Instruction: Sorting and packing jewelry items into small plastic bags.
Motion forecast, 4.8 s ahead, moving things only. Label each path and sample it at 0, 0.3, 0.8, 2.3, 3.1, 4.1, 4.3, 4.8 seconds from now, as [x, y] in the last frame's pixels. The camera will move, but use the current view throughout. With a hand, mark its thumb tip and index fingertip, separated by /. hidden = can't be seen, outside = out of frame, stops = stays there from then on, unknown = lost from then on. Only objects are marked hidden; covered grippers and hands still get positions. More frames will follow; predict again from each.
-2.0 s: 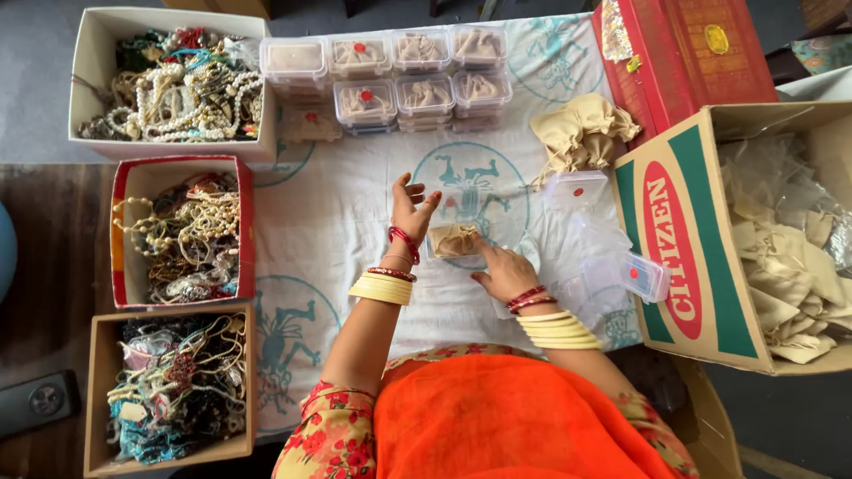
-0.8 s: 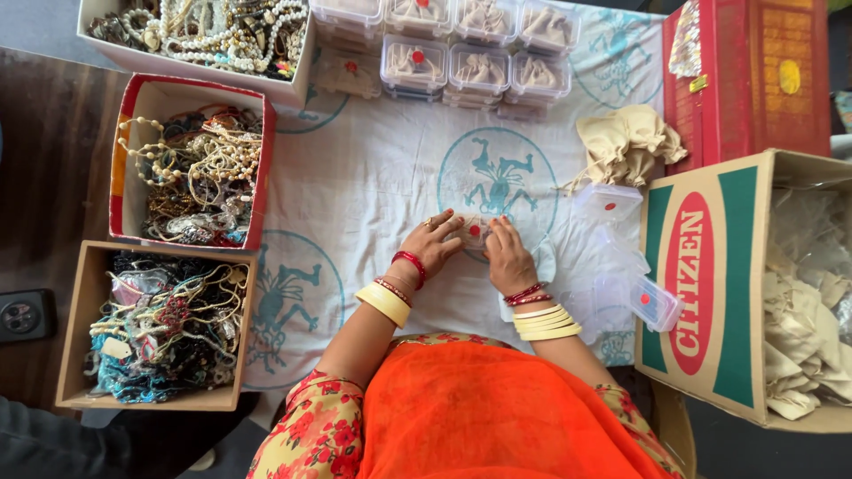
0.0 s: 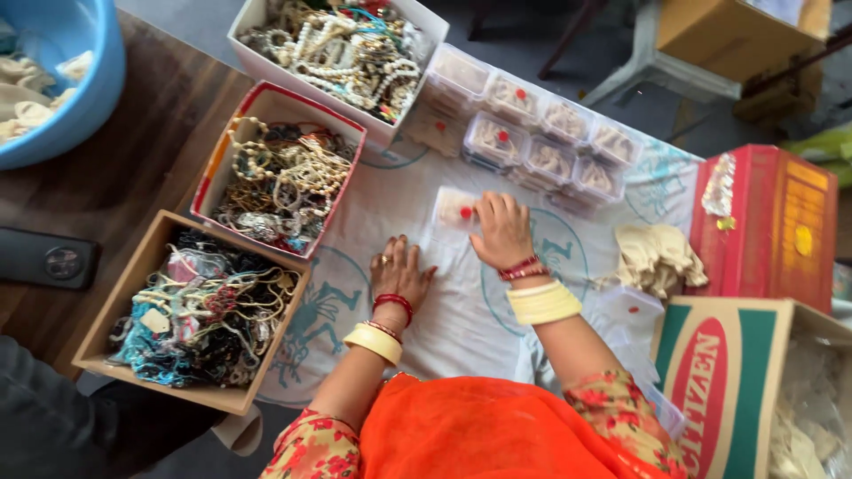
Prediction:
clear plastic box with beige pouch and red dot: [459, 210] [429, 139] [433, 125] [448, 124] [463, 128] [460, 137] [462, 127] [462, 127]
left hand: [434, 268]/[416, 246] [433, 274]/[417, 256] [432, 270]/[416, 252] [459, 217]/[437, 202] [460, 141]/[418, 135] [445, 138]/[451, 145] [442, 157]/[438, 164] [445, 234]/[440, 224]
right hand: [473, 236]/[475, 210] [438, 168]/[441, 132] [436, 137]/[439, 130] [482, 336]/[473, 330] [492, 329]/[484, 328] [489, 334]/[480, 335] [491, 332]/[483, 335] [507, 332]/[507, 319]

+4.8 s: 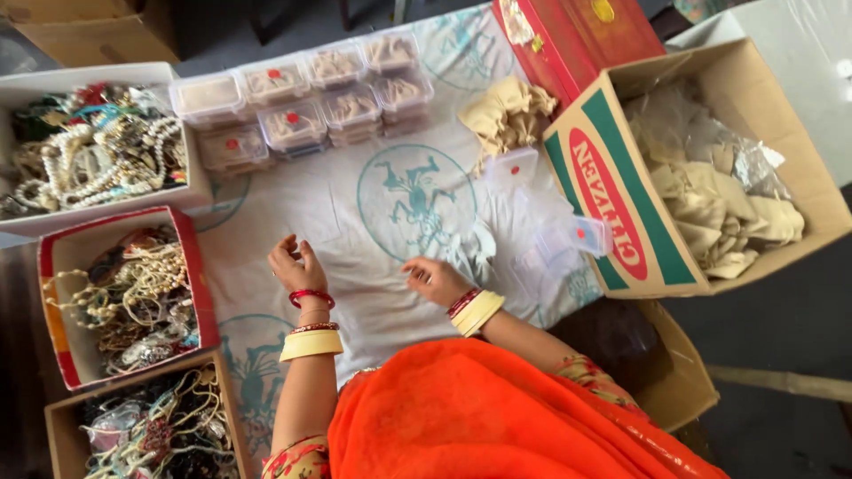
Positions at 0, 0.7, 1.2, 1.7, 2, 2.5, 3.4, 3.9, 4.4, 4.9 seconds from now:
empty clear plastic hinged box: [522, 220] [529, 233] [412, 252] [404, 261] [397, 246] [397, 253] [381, 250] [382, 248] [375, 247] [375, 256]
pale blue wiping cloth: [467, 250] [467, 250] [467, 250] [467, 250] [467, 250] [464, 267] [421, 254] [394, 245] [383, 250] [386, 261]
left hand: [302, 242]/[290, 237] [323, 253]/[321, 251] [340, 257]/[327, 252] [395, 288]/[373, 250] [389, 288]/[371, 248] [393, 282]/[366, 245] [380, 282]/[369, 254] [373, 281]/[362, 255] [378, 288]/[360, 253] [383, 286]/[363, 254]
right hand: [410, 280]/[404, 269] [515, 255]/[519, 218] [428, 276]/[418, 235] [411, 255]/[409, 237] [391, 221]/[399, 210] [457, 284]/[464, 257] [385, 270]/[382, 266] [375, 274]/[368, 257] [380, 267]/[376, 243] [394, 257]/[386, 238]

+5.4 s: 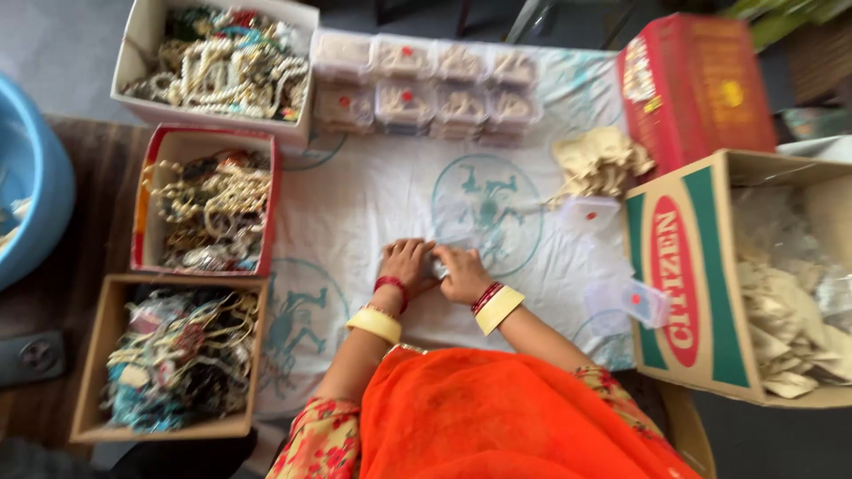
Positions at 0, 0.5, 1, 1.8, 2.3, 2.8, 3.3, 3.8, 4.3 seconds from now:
empty clear plastic hinged box: [446, 253] [454, 257] [439, 245] [451, 249] [450, 244] [447, 256] [462, 260] [444, 244] [443, 232]
pale blue wiping cloth: [438, 266] [477, 245] [424, 237] [453, 241] [470, 249] [488, 258] [510, 267] [473, 236] [436, 235]
left hand: [435, 280]/[432, 243] [433, 283]/[439, 264] [433, 288]/[433, 269] [436, 283]/[434, 268] [434, 286]/[432, 258] [436, 290]/[434, 262] [436, 237]/[427, 230] [440, 253]/[434, 236] [429, 262]/[419, 236]
right hand: [448, 275]/[433, 254] [480, 242]/[477, 224] [432, 242]/[417, 228] [470, 244]/[458, 243] [456, 267]/[451, 258] [454, 279]/[450, 280] [503, 258]/[501, 245] [463, 237]/[465, 218] [444, 253]/[424, 244]

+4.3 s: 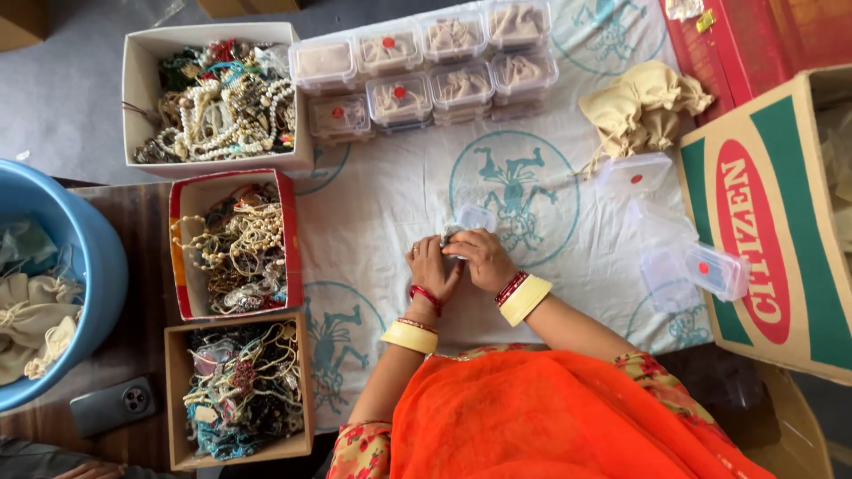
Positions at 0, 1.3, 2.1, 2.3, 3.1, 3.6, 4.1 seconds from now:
empty clear plastic hinged box: [466, 229] [473, 234] [476, 229] [462, 223] [488, 232] [473, 234] [483, 232]
pale blue wiping cloth: [453, 242] [469, 250] [488, 230] [466, 196] [530, 238] [474, 218] [480, 234]
left hand: [458, 261]/[442, 235] [463, 261]/[458, 241] [465, 256]/[463, 252] [464, 259]/[463, 252] [466, 257]/[462, 246] [478, 271]/[470, 242] [475, 267]/[471, 247]
right hand: [469, 252]/[447, 246] [471, 271]/[460, 259] [482, 231]/[484, 228] [455, 234]/[449, 199] [559, 211]/[529, 200] [485, 214]/[475, 194] [489, 264]/[474, 242]

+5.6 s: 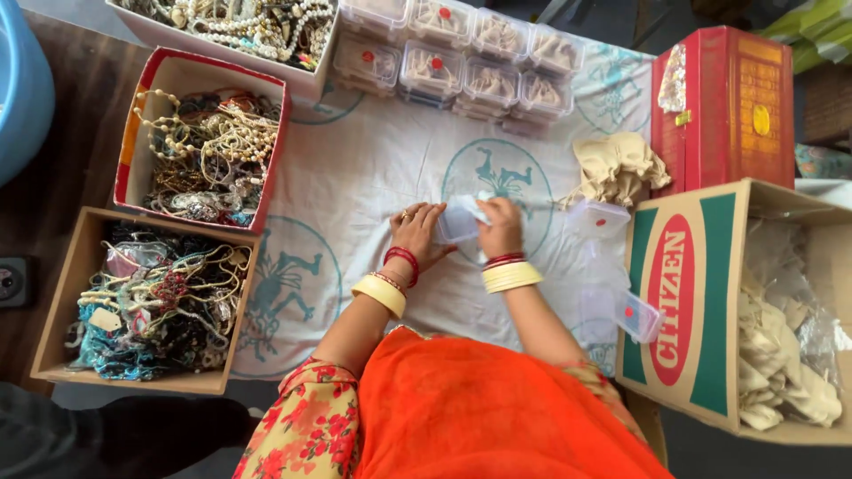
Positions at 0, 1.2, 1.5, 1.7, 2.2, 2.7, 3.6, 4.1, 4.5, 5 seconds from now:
empty clear plastic hinged box: [457, 224] [451, 222] [463, 221] [470, 225] [464, 224] [471, 245] [462, 243] [461, 251] [442, 231] [445, 238]
pale blue wiping cloth: [473, 213] [447, 227] [477, 239] [509, 257] [480, 259] [486, 258] [487, 271] [491, 225] [446, 217] [445, 224]
left hand: [454, 251]/[441, 205] [449, 248]/[438, 208] [446, 248]/[443, 207] [450, 246]/[450, 206] [450, 248]/[454, 219] [460, 248]/[446, 242] [450, 258]/[440, 221] [449, 278]/[445, 226] [442, 282]/[426, 217] [442, 283]/[428, 216]
right hand: [482, 221]/[479, 202] [457, 226]/[448, 215] [489, 245]/[479, 239] [506, 248]/[503, 242] [482, 236]/[479, 244] [488, 238]/[486, 245] [488, 251]/[483, 255] [506, 203]/[502, 199] [453, 213]/[463, 202] [461, 213]/[458, 210]

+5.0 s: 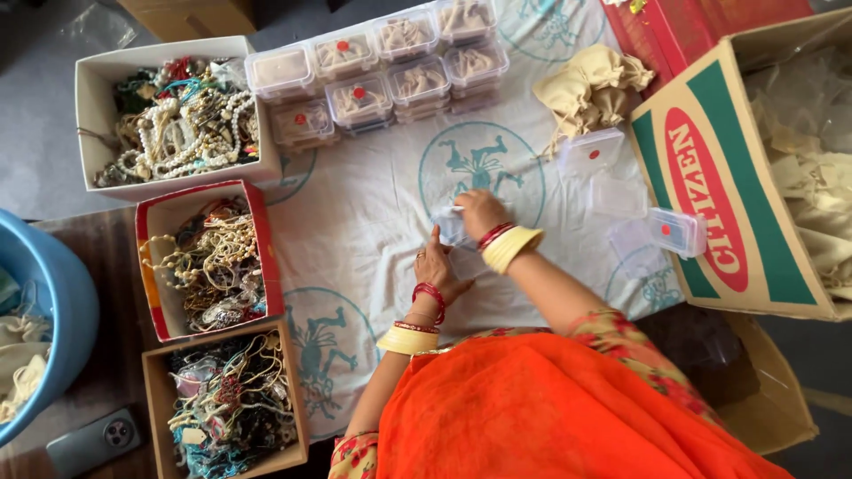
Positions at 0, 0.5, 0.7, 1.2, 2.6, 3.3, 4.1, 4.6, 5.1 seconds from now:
pale blue wiping cloth: [451, 224] [482, 236] [470, 245] [469, 247] [478, 239] [512, 262] [483, 240] [467, 264] [456, 243]
left hand: [472, 280]/[431, 224] [469, 277]/[438, 220] [469, 278]/[443, 225] [467, 277]/[444, 231] [466, 272]/[448, 242] [462, 272]/[447, 238] [466, 275]/[452, 247] [464, 276]/[450, 254] [462, 274]/[444, 233]
right hand: [462, 207]/[458, 205] [497, 238]/[493, 232] [484, 244]/[482, 242] [488, 251]/[479, 250] [487, 254]/[485, 239] [509, 241]/[495, 232] [489, 237]/[492, 221] [469, 270]/[464, 263] [468, 249]/[464, 238]

